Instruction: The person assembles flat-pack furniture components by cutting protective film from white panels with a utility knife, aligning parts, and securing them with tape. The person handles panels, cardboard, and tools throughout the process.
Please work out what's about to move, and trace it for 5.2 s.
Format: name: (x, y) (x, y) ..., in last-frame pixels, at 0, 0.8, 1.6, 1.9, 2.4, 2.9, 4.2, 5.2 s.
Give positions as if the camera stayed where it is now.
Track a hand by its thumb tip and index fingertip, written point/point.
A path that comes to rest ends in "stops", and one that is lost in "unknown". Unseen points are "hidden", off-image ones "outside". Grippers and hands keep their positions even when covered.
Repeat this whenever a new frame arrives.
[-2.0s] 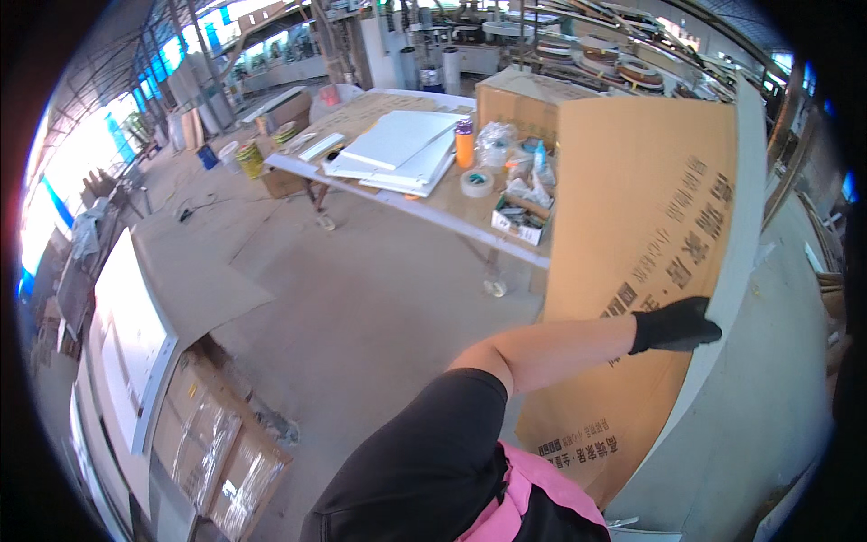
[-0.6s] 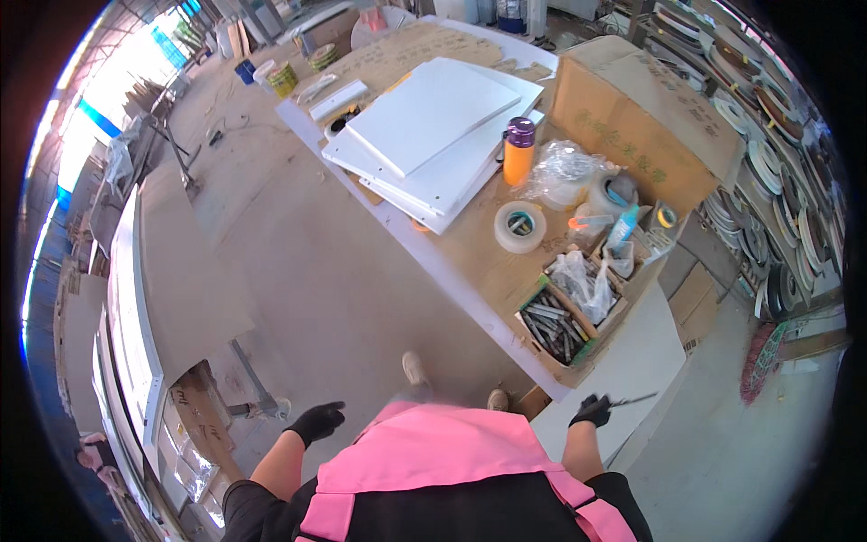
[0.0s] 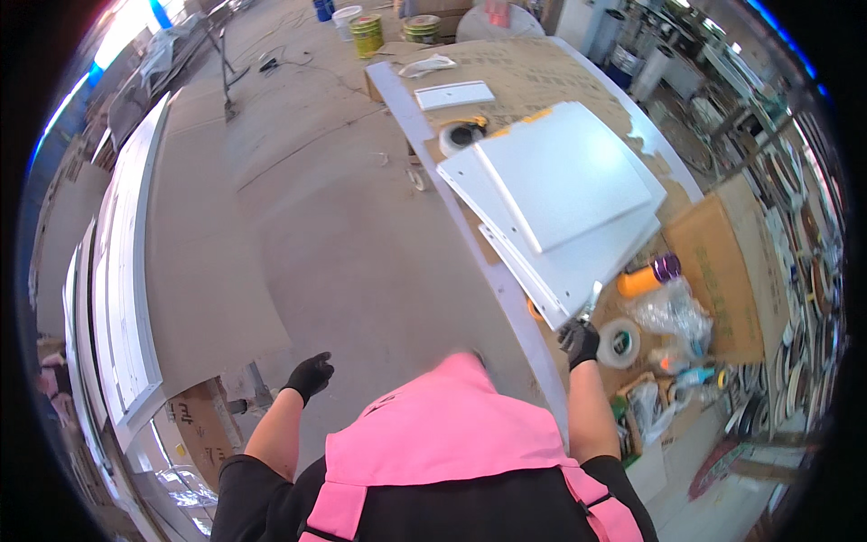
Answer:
yellow tape dispenser: (463, 135) (473, 155) (410, 96) (329, 90) (269, 159) (238, 239) (292, 213) (251, 236)
utility knife: (585, 310) hidden hidden hidden hidden (440, 127) stops
left hand: (328, 375)/(331, 363) (293, 301)/(292, 300) (289, 267)/(290, 269) (329, 302)/(326, 301) (228, 377)/(233, 373) (157, 391)/(167, 373) (155, 384)/(175, 378) (164, 386)/(173, 381)
right hand: (571, 322)/(571, 324) (466, 144)/(472, 160) (428, 117)/(424, 124) (375, 75)/(357, 92) (302, 133)/(291, 152) (279, 213)/(280, 222) (333, 199)/(331, 206) (283, 217)/(283, 227)

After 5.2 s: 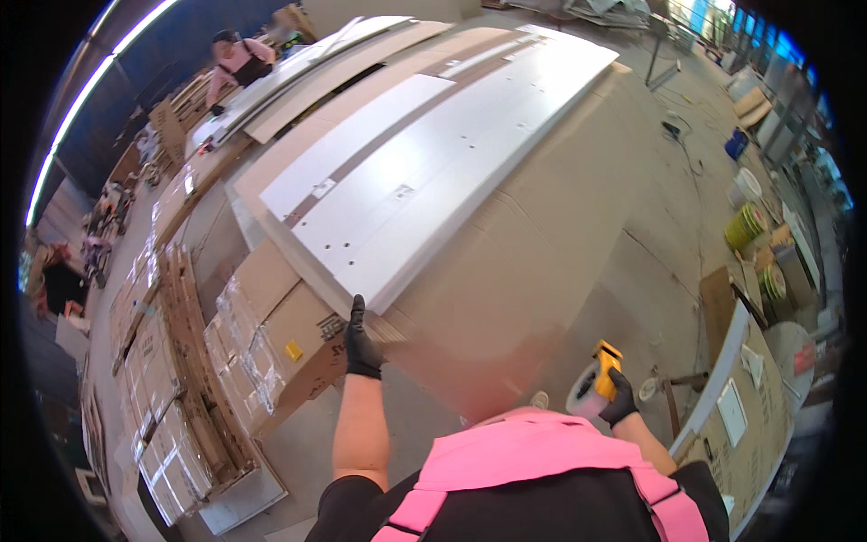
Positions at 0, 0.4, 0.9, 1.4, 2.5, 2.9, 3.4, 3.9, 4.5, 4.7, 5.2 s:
large printed cardboard sheet: (494, 210) (494, 210) (487, 219) (495, 253) (570, 147) (511, 124) (514, 160) (451, 191) (488, 154) (507, 130) (507, 95)
yellow tape dispenser: (596, 381) (591, 362) (613, 362) (619, 330) (646, 163) (601, 80) (555, 71) (553, 72) (554, 70) stops
left hand: (359, 300)/(370, 297) (352, 299)/(364, 297) (354, 337)/(354, 328) (461, 448)/(465, 442) (632, 151)/(628, 152) (466, 38)/(453, 34) (444, 107)/(434, 114) (483, 189)/(460, 190) (505, 128)/(477, 116) (495, 131)/(471, 114) (473, 143)/(450, 131)
right hand: (612, 369)/(599, 366) (604, 347)/(594, 344) (625, 348)/(614, 347) (624, 311)/(613, 314) (649, 169)/(638, 156) (595, 97)/(599, 71) (566, 88)/(551, 67) (563, 85)/(550, 66) (558, 80)/(546, 68) (567, 78)/(564, 60) (592, 73)/(595, 67)

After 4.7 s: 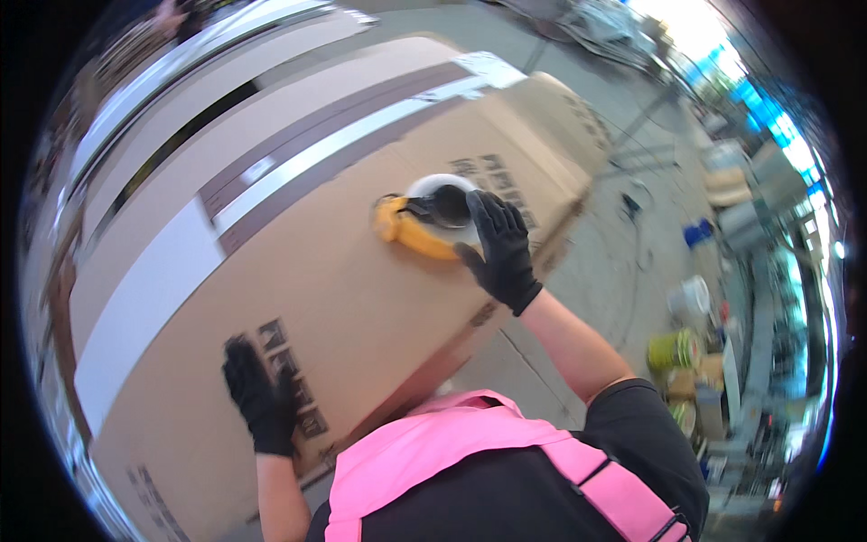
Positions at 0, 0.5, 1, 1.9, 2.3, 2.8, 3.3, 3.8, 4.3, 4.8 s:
large printed cardboard sheet: (345, 285) (417, 174) (429, 154) (474, 169) (499, 148) (517, 132) (517, 101) (470, 106) (410, 135) (482, 83)
left hand: (281, 369)/(241, 340) (249, 379)/(218, 356) (228, 397)/(204, 390) (381, 367)/(353, 378) (538, 204)/(524, 193) (575, 143)/(560, 129) (571, 147)/(556, 136) (568, 144)/(561, 148) (567, 158)/(568, 162) (556, 146)/(561, 152)
right hand: (464, 247)/(476, 201) (543, 179)/(556, 164) (559, 137)/(574, 129) (573, 139)/(562, 128) (564, 145)/(558, 127) (583, 146)/(561, 129) (523, 78)/(512, 77) (406, 62)/(396, 54) (341, 78)/(333, 78) (368, 5)/(357, 0)

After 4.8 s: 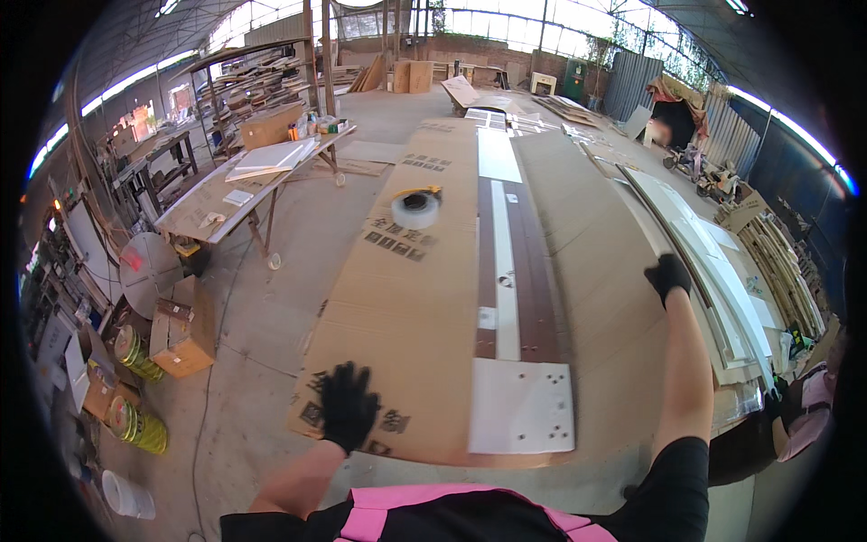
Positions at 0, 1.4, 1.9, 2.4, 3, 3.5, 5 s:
large printed cardboard sheet: (481, 278) (440, 211) (463, 236) (481, 256) (466, 203) (460, 174) (467, 230)
left hand: (374, 398)/(365, 371) (197, 406)/(194, 407) (298, 227)/(303, 223) (406, 158)/(417, 151) (518, 168)/(522, 168) (507, 154)/(507, 154) (547, 225)/(553, 233)
right hand: (647, 272)/(657, 266) (502, 347)/(520, 353) unknown

